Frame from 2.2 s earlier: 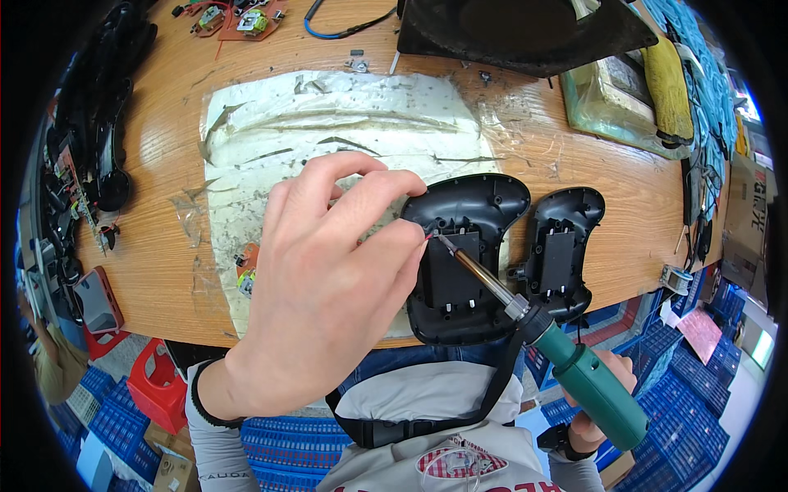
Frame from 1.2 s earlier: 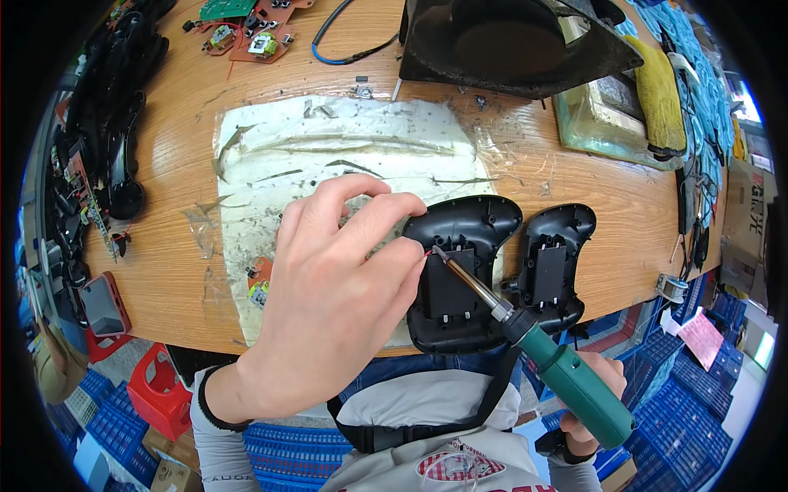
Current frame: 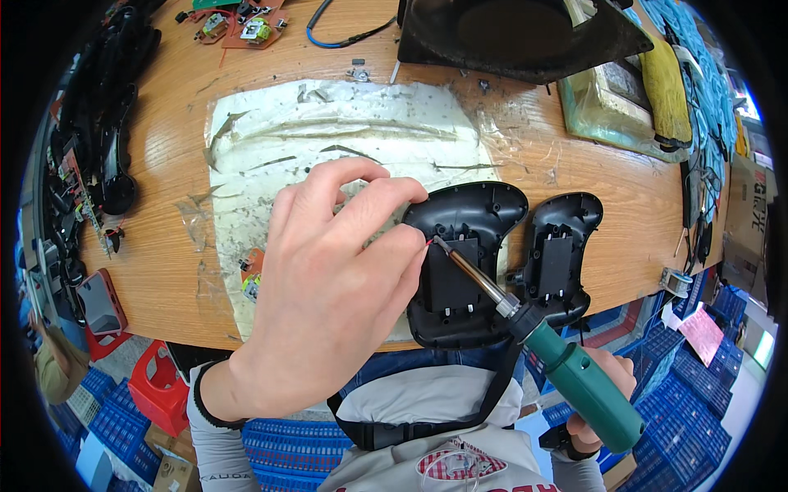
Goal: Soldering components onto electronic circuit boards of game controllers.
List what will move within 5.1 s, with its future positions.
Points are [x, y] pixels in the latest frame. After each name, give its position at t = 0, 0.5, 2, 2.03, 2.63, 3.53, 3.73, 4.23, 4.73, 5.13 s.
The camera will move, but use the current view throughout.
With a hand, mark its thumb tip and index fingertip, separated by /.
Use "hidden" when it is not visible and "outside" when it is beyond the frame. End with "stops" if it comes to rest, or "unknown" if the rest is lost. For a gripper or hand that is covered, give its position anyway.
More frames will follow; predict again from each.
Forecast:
green soldering gun: [571, 367] [595, 359] [622, 302] [621, 301] [629, 303] [622, 329] [606, 364] [605, 375] [598, 375] [596, 375]
orange circuit board with joysticks and wires: [252, 272] [252, 272] [252, 272] [252, 272] [301, 253] [320, 241] [334, 239] stops
right hand: [543, 424]/[562, 364] [577, 422]/[577, 361] [655, 345]/[571, 347] [656, 345]/[570, 347] [656, 347]/[579, 341] [641, 378]/[578, 349] [618, 416]/[581, 377] [610, 426]/[587, 381] [609, 430]/[589, 380] [598, 435]/[591, 379]

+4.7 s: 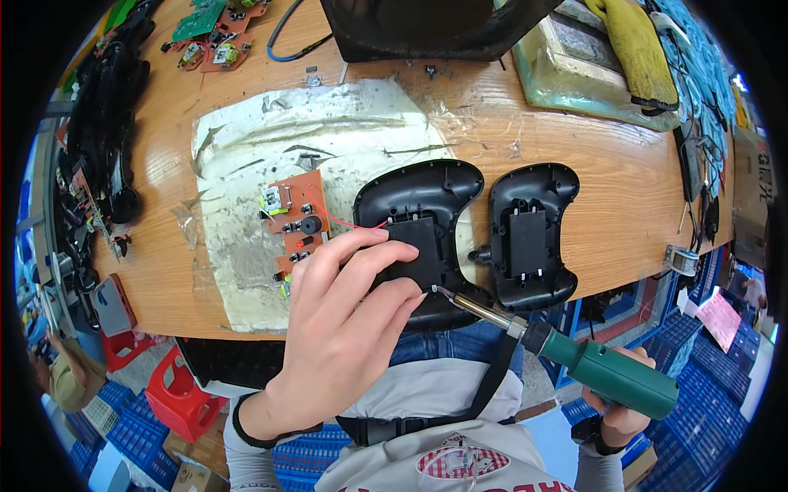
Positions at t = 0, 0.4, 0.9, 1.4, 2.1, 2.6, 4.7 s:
green soldering gun: [591, 362] [588, 361] [588, 363] [586, 371] [589, 370] [643, 346] [587, 369]
right hand: [602, 423]/[585, 368] [589, 428]/[585, 366] [577, 441]/[598, 379] [569, 438]/[593, 374] [568, 433]/[588, 376] [660, 396]/[632, 344] [596, 431]/[592, 391]

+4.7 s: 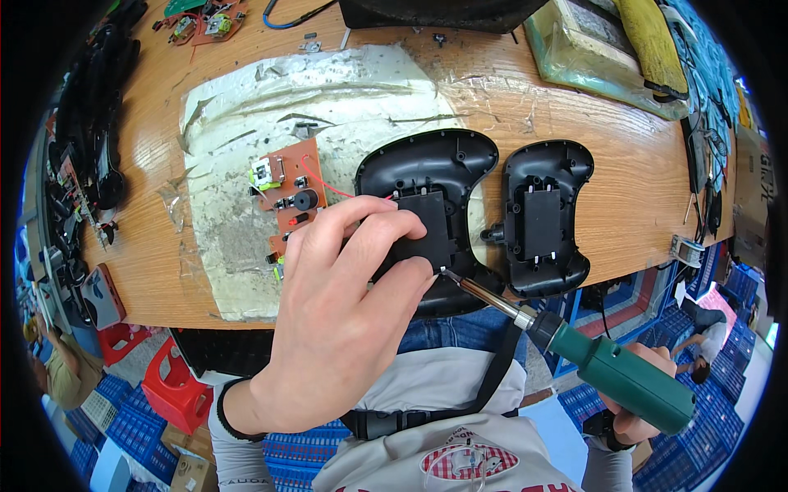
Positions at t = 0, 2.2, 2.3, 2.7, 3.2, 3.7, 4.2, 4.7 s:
green soldering gun: [601, 360] [642, 348] [652, 337] [663, 296] [658, 289] [654, 286] [648, 277] [652, 235]
right hand: [614, 426]/[604, 383] [640, 412]/[639, 342] [666, 392]/[637, 323] [683, 349]/[614, 335] [684, 339]/[604, 327] [678, 333]/[604, 328] [676, 317]/[605, 326] [676, 276]/[613, 256]

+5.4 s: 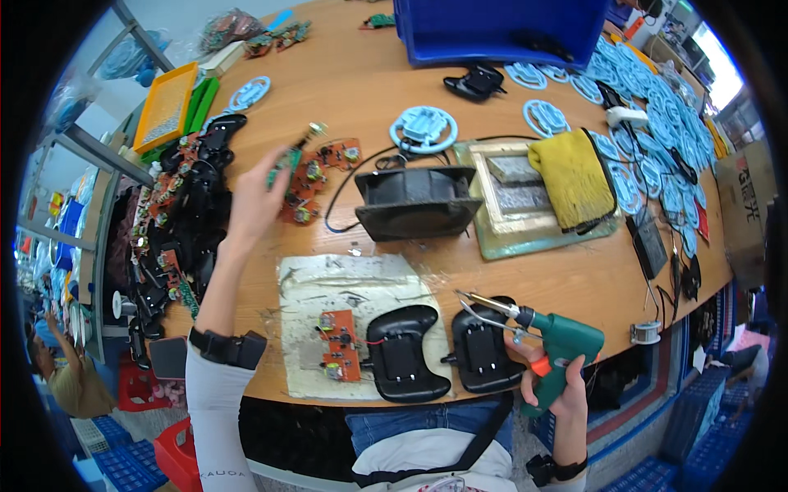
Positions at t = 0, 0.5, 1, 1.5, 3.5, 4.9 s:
green soldering gun: [560, 333] [559, 332] [554, 332] [523, 335] [596, 365] [558, 414]
black controller shell: [403, 355] [403, 355] [389, 338] [320, 335] [315, 338] [315, 338]
black controller shell: [485, 347] [485, 347] [478, 351] [445, 359] [450, 343] [450, 343]
orange circuit board with joysticks and wires: [293, 155] [356, 388] [382, 383] [330, 388] [390, 332] [396, 340]
left hand: [285, 170]/[285, 152] [344, 415]/[342, 386] [374, 412]/[373, 391] [329, 416]/[310, 383] [430, 390]/[433, 378] [431, 382]/[441, 369]
right hand: [587, 355]/[530, 353] [586, 355]/[529, 354] [582, 354]/[524, 354] [551, 361]/[489, 365] [617, 389]/[559, 395] [589, 454]/[562, 420]

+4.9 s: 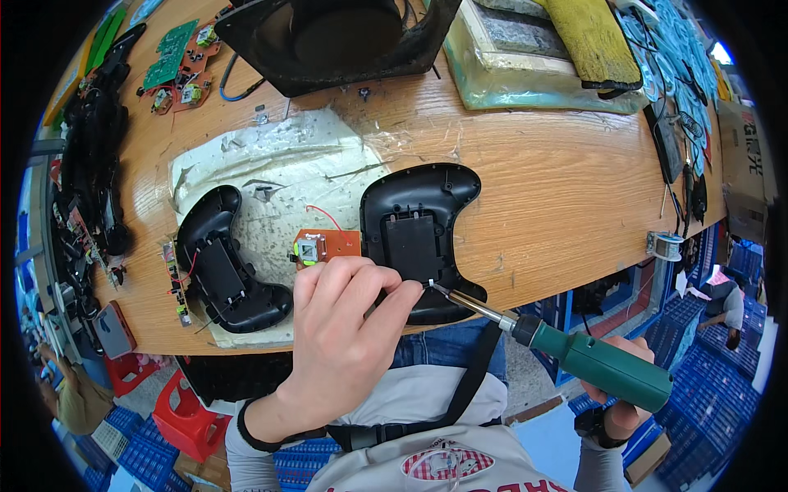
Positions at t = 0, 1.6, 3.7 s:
right hand: [630, 429]/[582, 357] [613, 447]/[590, 360] [618, 453]/[589, 361]

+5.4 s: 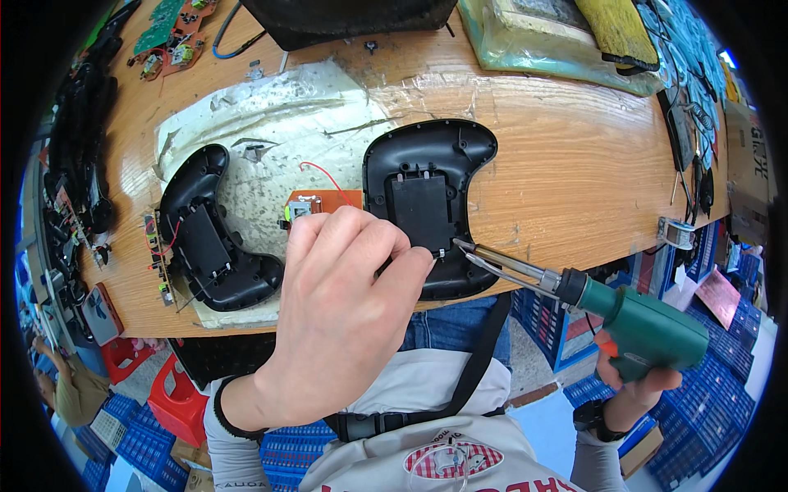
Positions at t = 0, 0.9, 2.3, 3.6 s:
green soldering gun: [630, 316] [636, 276] [631, 309] [623, 318]
left hand: [407, 272]/[414, 263] [411, 272]/[415, 265] [455, 270]/[462, 239] [456, 283]/[457, 268]
right hand: [680, 376]/[611, 322] [687, 321]/[588, 319] [672, 366]/[571, 341] [654, 383]/[562, 335]

